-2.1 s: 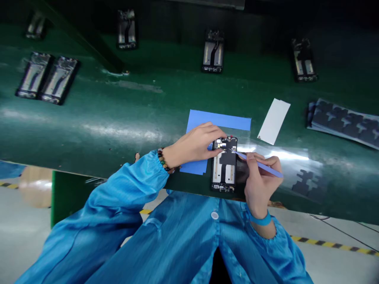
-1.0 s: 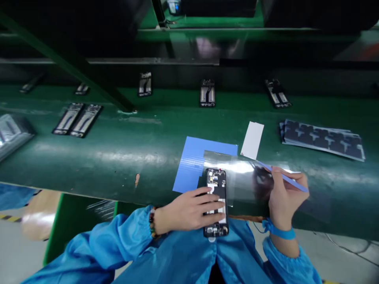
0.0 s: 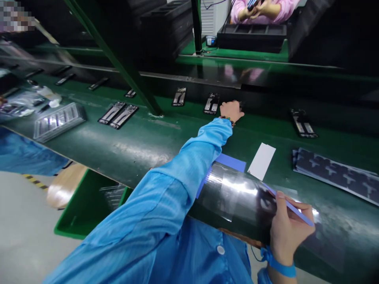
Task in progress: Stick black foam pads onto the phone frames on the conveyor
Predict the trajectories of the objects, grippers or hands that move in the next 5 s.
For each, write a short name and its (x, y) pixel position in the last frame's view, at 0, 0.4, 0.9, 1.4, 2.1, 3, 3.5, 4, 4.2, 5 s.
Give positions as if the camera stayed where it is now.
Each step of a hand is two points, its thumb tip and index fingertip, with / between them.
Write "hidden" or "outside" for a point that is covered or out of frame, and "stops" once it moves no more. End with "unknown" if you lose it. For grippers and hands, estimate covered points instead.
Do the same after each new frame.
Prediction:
blue tweezers: (288, 205) (299, 205) (257, 174) (236, 174) (252, 203) (283, 186) (277, 185) (286, 191) (259, 223) (236, 245)
black phone frame: (237, 109) (222, 153) (220, 204) (217, 211) (218, 207) (219, 207) (219, 207) (219, 207) (219, 207) (222, 204)
left hand: (244, 112)/(235, 106) (237, 148)/(234, 144) (227, 191)/(230, 181) (223, 193)/(229, 181) (221, 191)/(227, 184) (240, 185)/(242, 181) (243, 175)/(246, 172) (240, 174)/(247, 173) (221, 196)/(222, 194) (203, 230)/(205, 231)
right hand: (279, 192)/(286, 204) (293, 196)/(296, 205) (245, 168)/(253, 172) (226, 170)/(236, 176) (241, 195)/(252, 205) (273, 178)/(286, 189) (268, 177)/(280, 187) (274, 183)/(289, 196) (248, 213)/(260, 226) (222, 237)/(233, 248)

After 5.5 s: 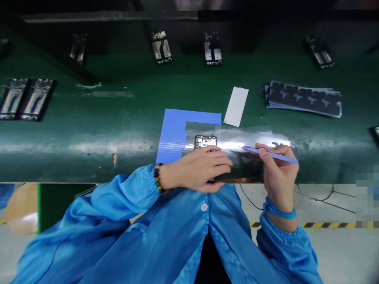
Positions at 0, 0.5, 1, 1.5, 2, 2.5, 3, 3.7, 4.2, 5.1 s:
blue tweezers: (271, 155) (317, 159) (329, 156) (249, 157) (233, 159) (233, 158) (260, 154) (267, 161) (261, 163) (257, 125)
black phone frame: (205, 158) (205, 158) (205, 158) (202, 161) (200, 160) (198, 160) (200, 159) (164, 51) (193, 43) (171, 56)
black phone frame: (161, 47) (161, 47) (161, 47) (161, 47) (161, 47) (161, 47) (161, 47) (161, 47) (161, 47) (201, 152)
black foam pad: (280, 154) (279, 153) (289, 148) (219, 151) (205, 151) (204, 151) (205, 151) (163, 45) (194, 35) (171, 51)
left hand: (224, 183)/(229, 175) (264, 169)/(268, 158) (262, 177)/(267, 163) (199, 149)/(201, 143) (200, 150)/(200, 144) (201, 149)/(201, 143) (200, 154)/(212, 147) (161, 71)/(173, 66) (213, 55)/(195, 46) (204, 140)/(212, 120)
right hand: (265, 147)/(275, 152) (301, 154)/(318, 161) (314, 148)/(331, 160) (239, 152)/(251, 160) (224, 152)/(235, 161) (224, 152)/(234, 161) (249, 146)/(261, 156) (255, 156)/(265, 157) (250, 159)/(257, 158) (252, 120)/(257, 127)

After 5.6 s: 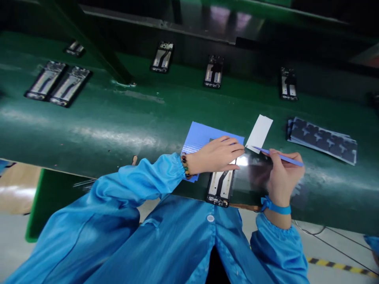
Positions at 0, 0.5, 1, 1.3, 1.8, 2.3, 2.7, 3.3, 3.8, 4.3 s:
blue tweezers: (279, 156) (273, 155) (284, 172) (249, 210) (239, 213) (240, 213) (252, 205) (241, 156) (253, 169) (286, 179)
left hand: (239, 168)/(241, 155) (242, 172)/(245, 155) (234, 169)/(236, 159) (214, 203)/(213, 197) (209, 201)/(209, 204) (209, 203)/(208, 204) (211, 206)/(209, 200) (215, 191)/(213, 173) (220, 164)/(223, 160) (222, 167)/(222, 167)
right hand: (271, 149)/(282, 159) (268, 150)/(278, 158) (274, 166)/(283, 176) (240, 201)/(250, 214) (231, 205)/(239, 216) (231, 204)/(241, 215) (240, 195)/(250, 205) (234, 153)/(243, 160) (243, 162)/(251, 170) (280, 172)/(285, 178)

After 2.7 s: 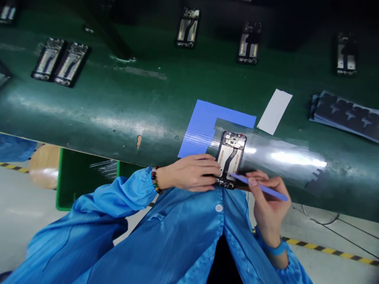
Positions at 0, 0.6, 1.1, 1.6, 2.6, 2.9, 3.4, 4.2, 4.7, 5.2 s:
blue tweezers: (261, 187) (250, 135) (264, 149) (303, 160) outside (312, 169) (267, 160) (272, 161) (306, 165) (307, 183)
black phone frame: (230, 160) (228, 160) (228, 161) (226, 161) (225, 159) (226, 161) (228, 162) (228, 160) (234, 162) (205, 29)
black foam pad: (316, 181) (316, 181) (316, 181) (322, 178) (332, 171) (269, 153) (233, 150) (234, 148) (243, 148) (210, 20)
left hand: (216, 187)/(214, 181) (220, 172)/(218, 154) (226, 145)/(229, 141) (228, 148)/(229, 148) (283, 187)/(294, 170) (234, 145)/(243, 134) (228, 145)/(241, 135) (226, 144)/(237, 141) (221, 173)/(232, 174) (192, 46)/(197, 41)
right hand: (247, 176)/(258, 187) (243, 132)/(252, 139) (253, 142)/(262, 151) (297, 152)/(301, 159) (374, 183)/outside (297, 159)/(309, 170) (256, 152)/(266, 163) (262, 151)/(271, 162) (299, 152)/(303, 163) (293, 168)/(300, 178)

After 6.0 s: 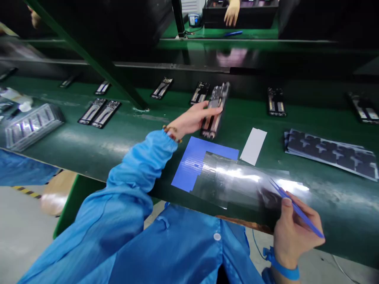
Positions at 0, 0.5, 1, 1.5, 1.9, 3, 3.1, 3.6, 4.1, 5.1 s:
blue tweezers: (298, 210) (278, 168) (270, 166) (275, 166) (248, 215) (226, 167) (224, 166) (247, 174) (262, 179) (300, 204)
black phone frame: (216, 110) (218, 186) (217, 190) (217, 190) (219, 185) (218, 187) stops
left hand: (224, 108)/(221, 109) (225, 172)/(229, 163) (246, 191)/(245, 170) (245, 193)/(245, 170) (203, 210)/(212, 198) (212, 197)/(210, 176) (210, 196)/(210, 176) (216, 170)/(219, 166) (216, 172)/(220, 171) (302, 151)/(299, 153)
right hand: (285, 197)/(291, 200) (266, 161)/(277, 167) (260, 160)/(270, 166) (266, 160)/(277, 168) (234, 205)/(246, 218) (215, 162)/(223, 167) (216, 163)/(224, 168) (236, 168)/(248, 176) (250, 171)/(262, 180) (293, 191)/(298, 202)

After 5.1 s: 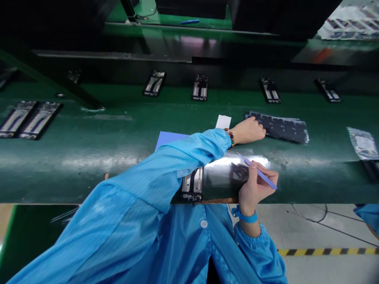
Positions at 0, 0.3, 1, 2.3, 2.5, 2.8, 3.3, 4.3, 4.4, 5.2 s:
blue tweezers: (259, 173) (285, 189) (251, 170) (218, 173) (218, 173) (218, 173) (218, 173) (244, 170) stops
black phone frame: (192, 178) (192, 178) (192, 178) (191, 175) (192, 176) (192, 176) (193, 175) (178, 152) (166, 121) (161, 84)
black foam pad: hidden hidden (225, 166) (194, 166) (193, 166) (194, 166) (195, 166) (184, 152) (180, 137) (163, 80)
clear sheet of black foam pads: (278, 128) (279, 128) (249, 171) (255, 173) stops
left hand: (259, 130)/(258, 132) (253, 135)/(258, 135) (218, 179)/(216, 166) (189, 162)/(197, 153) (189, 163)/(198, 153) (190, 163)/(198, 153) (190, 162)/(197, 154) (171, 159)/(177, 153) (150, 114)/(152, 112) (202, 92)/(193, 85)
right hand: (253, 163)/(258, 171) (278, 176)/(284, 189) (240, 165)/(250, 171) (210, 166)/(219, 176) (210, 166)/(220, 176) (210, 166)/(220, 176) (210, 166)/(219, 176) (237, 163)/(244, 171) (236, 163)/(243, 170) (236, 162)/(241, 169)

